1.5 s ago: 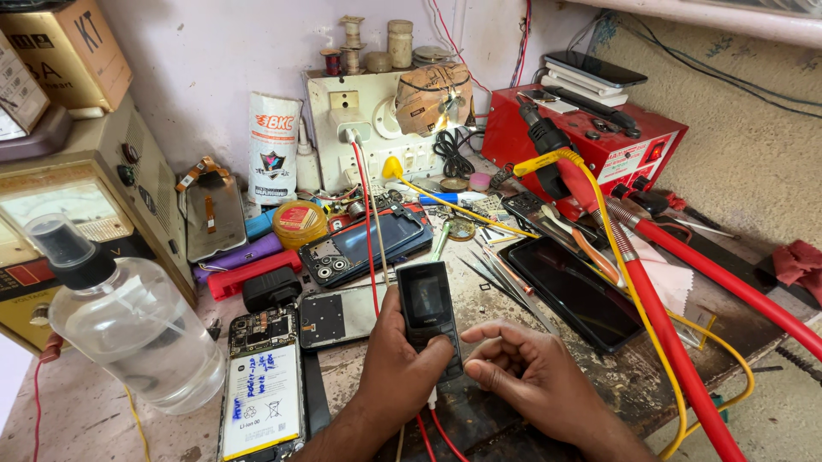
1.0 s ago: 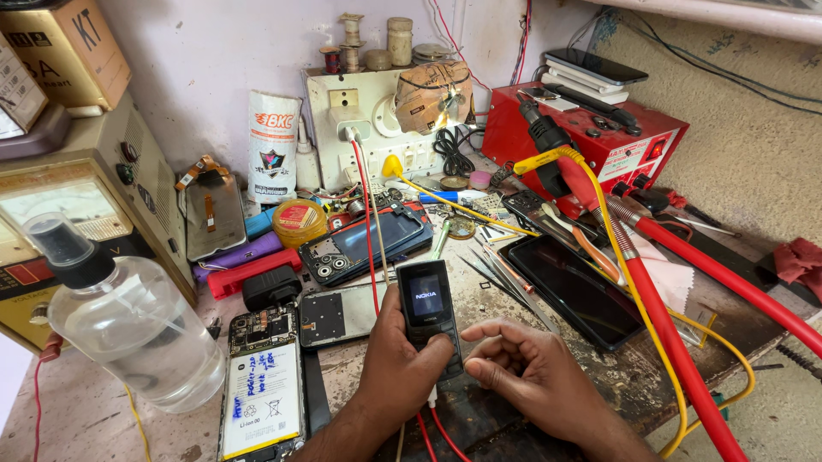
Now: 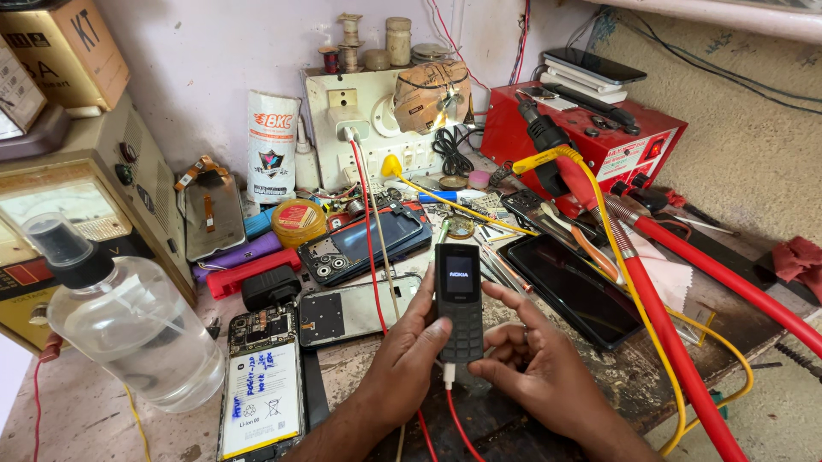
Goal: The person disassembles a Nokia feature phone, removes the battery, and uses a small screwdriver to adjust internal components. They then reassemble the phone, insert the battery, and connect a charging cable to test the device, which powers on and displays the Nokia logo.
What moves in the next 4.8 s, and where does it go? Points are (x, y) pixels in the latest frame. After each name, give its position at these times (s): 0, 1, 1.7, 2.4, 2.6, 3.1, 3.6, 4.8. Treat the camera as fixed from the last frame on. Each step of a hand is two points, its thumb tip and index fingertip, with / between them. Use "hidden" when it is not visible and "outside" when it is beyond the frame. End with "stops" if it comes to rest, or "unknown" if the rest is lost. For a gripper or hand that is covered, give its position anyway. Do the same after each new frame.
left hand: (444, 325)/(440, 265) (428, 301)/(447, 289) (434, 303)/(452, 290) stops
right hand: (471, 375)/(480, 286) (472, 376)/(474, 296) (485, 348)/(477, 300) stops

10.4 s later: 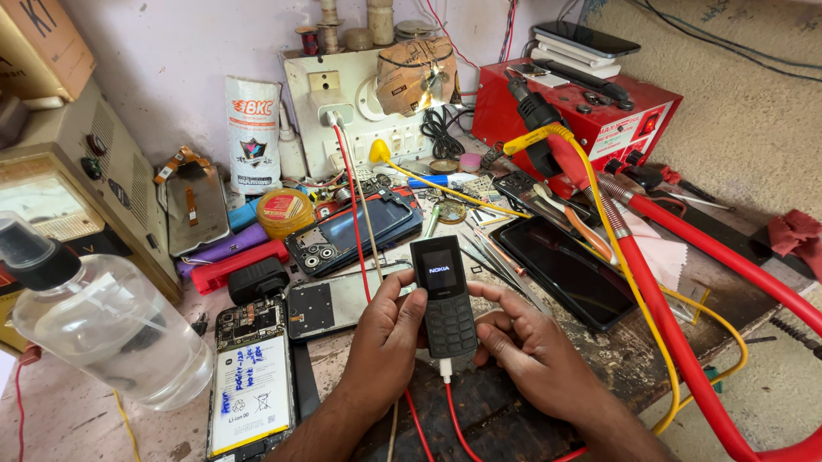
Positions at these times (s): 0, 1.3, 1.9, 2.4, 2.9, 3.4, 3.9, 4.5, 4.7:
right hand: (477, 332)/(465, 290) (478, 331)/(467, 290) (477, 330)/(467, 290) (478, 332)/(466, 290) (463, 378)/(466, 285) (464, 365)/(466, 288) stops

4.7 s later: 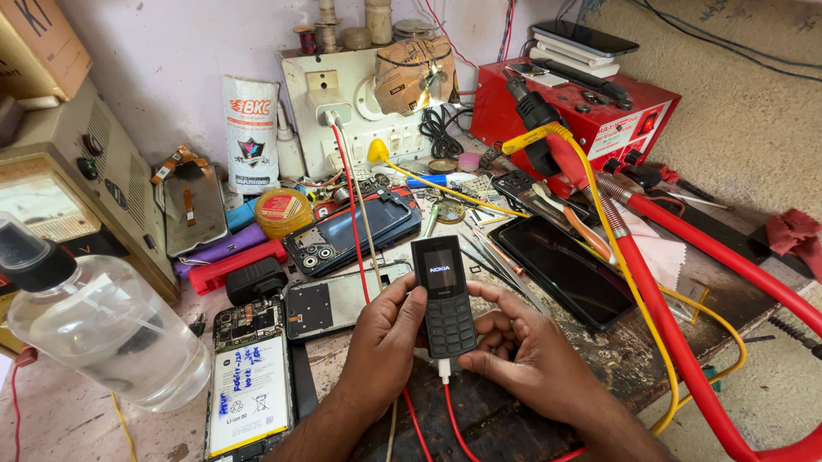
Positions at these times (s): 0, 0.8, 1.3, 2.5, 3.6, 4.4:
black Nokia feature phone: (444, 296) (445, 297) (444, 297) (443, 296) (428, 287) (424, 285)
left hand: (422, 289)/(444, 280) (422, 293)/(443, 279) (424, 302)/(441, 276) (429, 313)/(439, 277) (413, 289)/(422, 271) (412, 288)/(417, 267)
right hand: (464, 363)/(466, 289) (464, 364)/(465, 289) (464, 363)/(464, 288) (461, 365)/(463, 288) (513, 300)/(509, 280) (495, 316)/(497, 305)

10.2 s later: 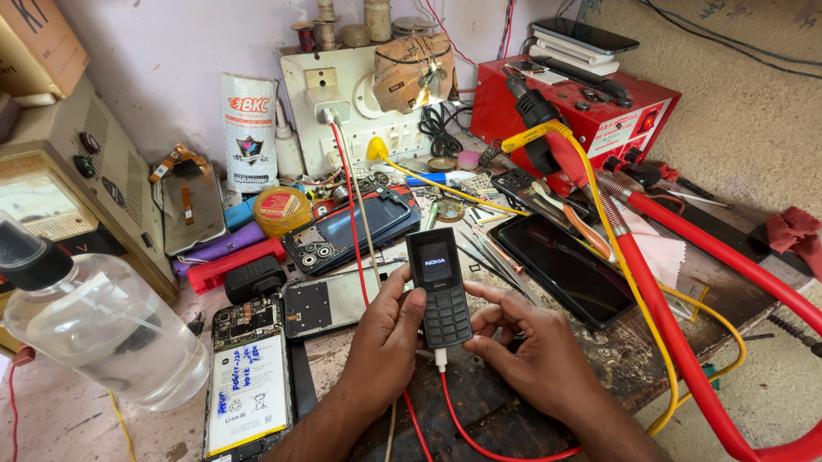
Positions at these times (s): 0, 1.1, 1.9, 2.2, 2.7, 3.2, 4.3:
left hand: (419, 290)/(433, 267) (438, 312)/(432, 267) (441, 317)/(430, 267) stops

